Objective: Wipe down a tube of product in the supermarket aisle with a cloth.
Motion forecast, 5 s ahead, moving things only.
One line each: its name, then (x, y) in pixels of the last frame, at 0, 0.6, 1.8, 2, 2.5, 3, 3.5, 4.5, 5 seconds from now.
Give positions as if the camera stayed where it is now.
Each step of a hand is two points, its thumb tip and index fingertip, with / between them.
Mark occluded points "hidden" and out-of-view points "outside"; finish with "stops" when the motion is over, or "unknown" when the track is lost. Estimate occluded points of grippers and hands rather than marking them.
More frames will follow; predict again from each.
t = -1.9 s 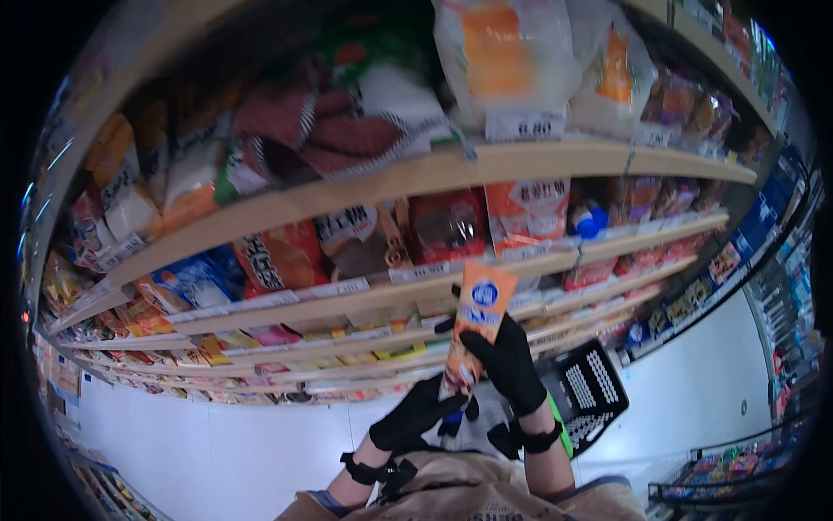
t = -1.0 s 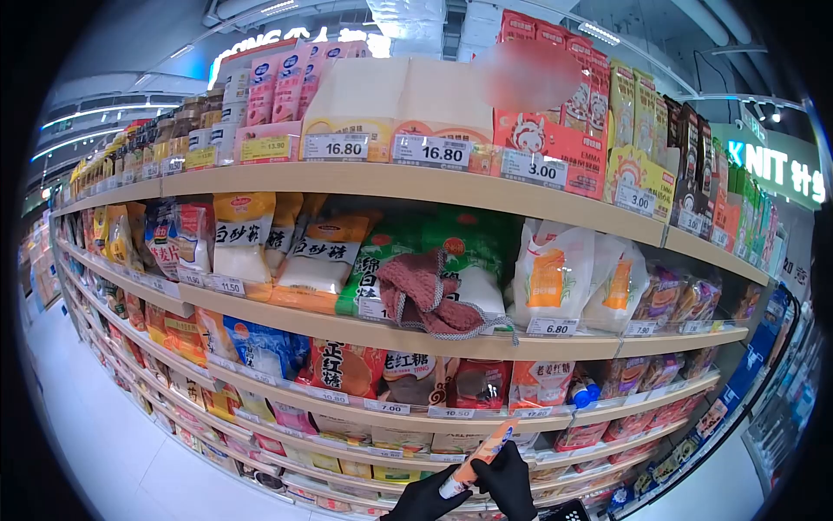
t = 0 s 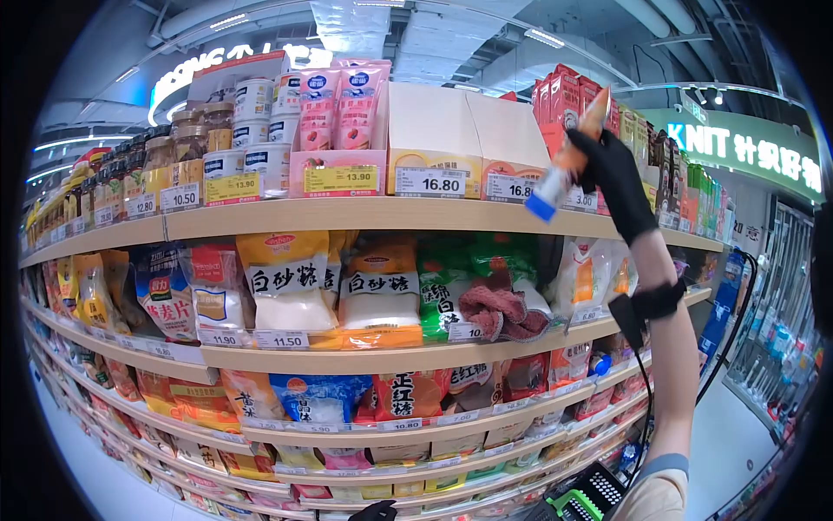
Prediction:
orange Nestlé tube with blue cap: (570, 155) (500, 107) (481, 124) stops
orange Nestlé tube with blue cap: (597, 362) (597, 362) (597, 362) (597, 362) (597, 362) (597, 362) (597, 362) (620, 374) (565, 429)
left hand: (395, 514)/(393, 502) (379, 510)/(378, 500) (401, 495)/(401, 484) (400, 495)/(401, 484) (386, 509)/(388, 500) (403, 507)/(403, 500) (540, 461)/(540, 448) (575, 444)/(573, 435) (572, 434)/(572, 432)
right hand: (574, 149)/(577, 158) (487, 102)/(504, 112) (482, 161)/(495, 159) (479, 159)/(495, 160) (551, 174)/(555, 159) (508, 462)/(506, 452) (572, 427)/(574, 416) (629, 385)/(641, 373) (595, 443)/(601, 431)

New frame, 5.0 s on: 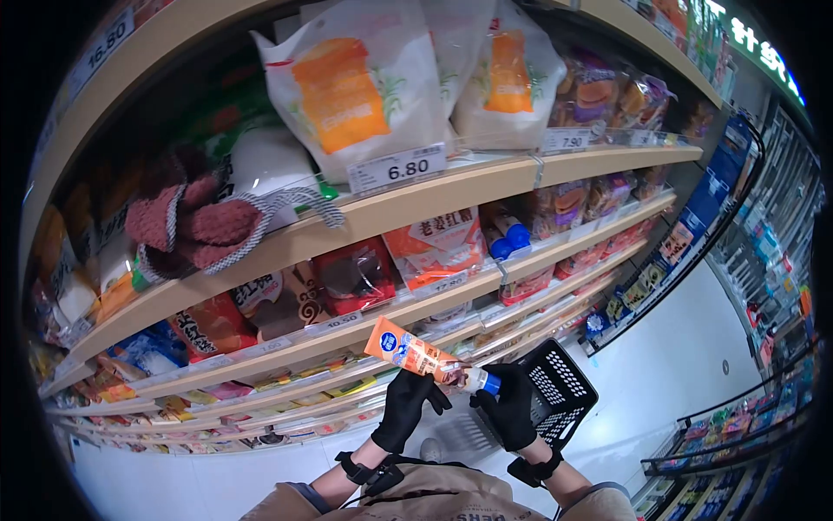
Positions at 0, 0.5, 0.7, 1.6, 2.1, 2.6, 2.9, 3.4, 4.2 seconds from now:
orange Nestlé tube with blue cap: (427, 358) (371, 384) (347, 382) (215, 385) (209, 385) (200, 391) (201, 397) (207, 397) (199, 385)
left hand: (429, 377)/(435, 367) (358, 388)/(363, 381) (332, 394)/(337, 388) (222, 438)/(225, 414) (202, 426)/(227, 404) (193, 424)/(217, 402) (197, 426)/(213, 401) (205, 428)/(217, 402) (203, 427)/(188, 386)
right hand: (474, 391)/(491, 367) (381, 430)/(387, 392) (359, 432)/(364, 398) (240, 463)/(238, 421) (236, 465)/(229, 421) (226, 465)/(220, 424) (233, 470)/(224, 425) (232, 480)/(222, 428) (234, 456)/(231, 417)

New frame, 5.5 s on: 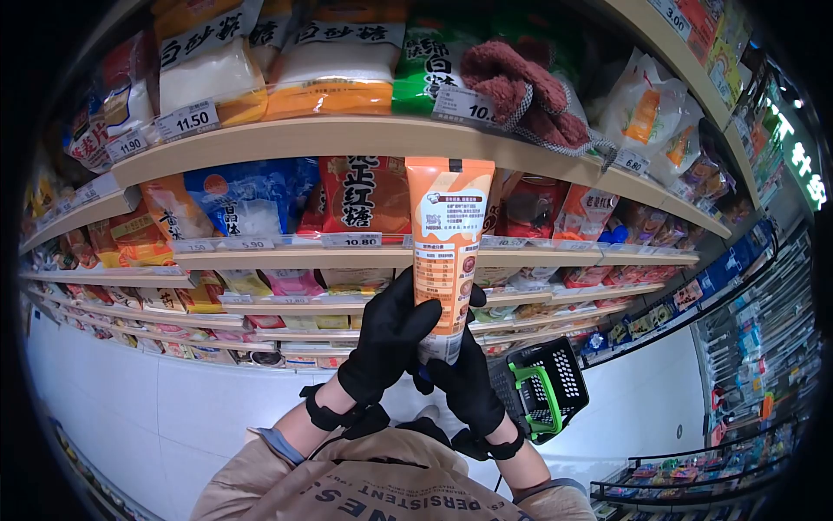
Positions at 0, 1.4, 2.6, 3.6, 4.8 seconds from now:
orange Nestlé tube with blue cap: (444, 264) (452, 281) (437, 267) (428, 275) (444, 283)
left hand: (431, 300)/(445, 269) (429, 309)/(442, 280) (404, 287)/(438, 282) (401, 290)/(435, 281) (417, 310)/(431, 285)
right hand: (420, 359)/(426, 317) (446, 376)/(435, 340) (433, 356)/(434, 317) (426, 354)/(434, 310) (410, 379)/(418, 346)

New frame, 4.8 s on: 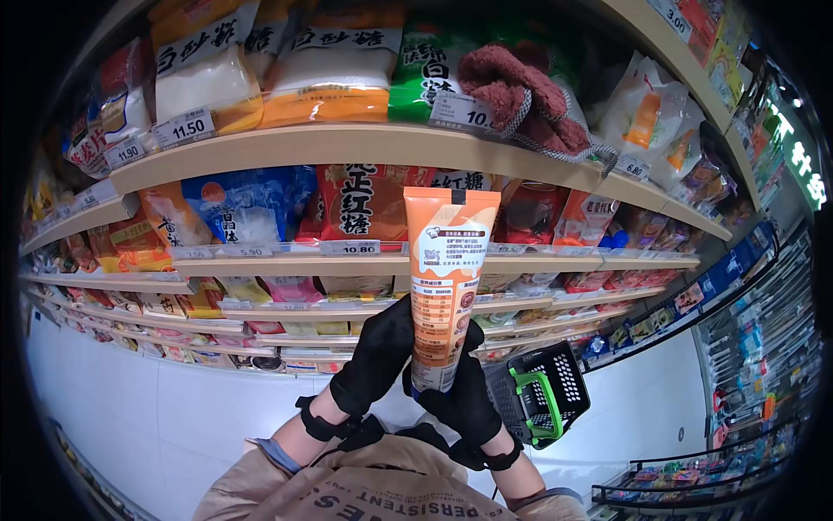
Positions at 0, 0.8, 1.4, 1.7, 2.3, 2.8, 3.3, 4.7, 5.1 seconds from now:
orange Nestlé tube with blue cap: (442, 293) (443, 291) (426, 292) (429, 276) (456, 305) (435, 307) (437, 313) (703, 38) hidden
left hand: (415, 321)/(429, 295) (415, 313)/(435, 295) (408, 318)/(438, 286) (422, 308)/(409, 265) (448, 342)/(445, 303) (439, 342)/(443, 305) (428, 327)/(423, 295) (419, 352)/(417, 313) (419, 372)/(422, 351)
right hand: (408, 388)/(416, 356) (412, 390)/(418, 357) (433, 377)/(423, 353) (421, 367)/(433, 330) (423, 368)/(427, 346) (421, 377)/(430, 338) (459, 353)/(487, 312) (680, 47)/(696, 47) unknown

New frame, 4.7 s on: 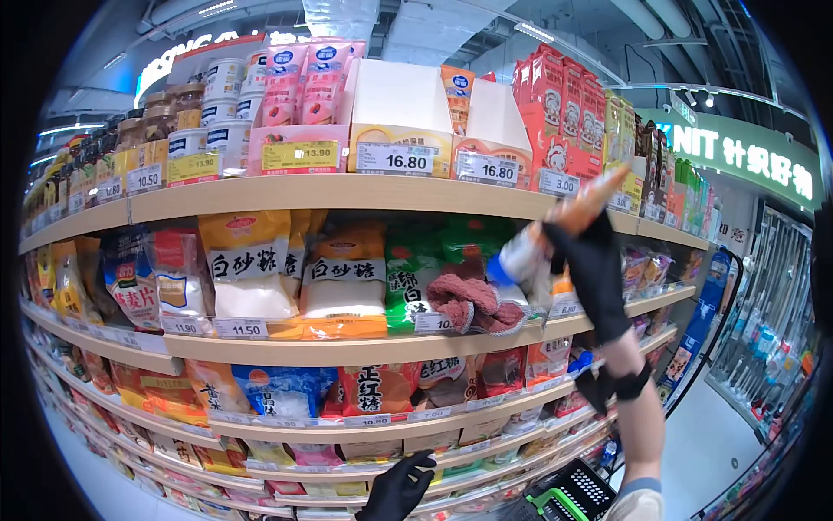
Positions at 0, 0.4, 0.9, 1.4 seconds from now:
orange Nestlé tube with blue cap: (557, 227) (521, 68) (491, 94) (482, 104)
left hand: (431, 475)/(425, 451) (434, 489)/(433, 475) (410, 486)/(411, 472) (418, 480)/(421, 466)
right hand: (537, 254)/(557, 231) (510, 67)/(527, 71) (487, 122)/(477, 102) (467, 123)/(481, 124)

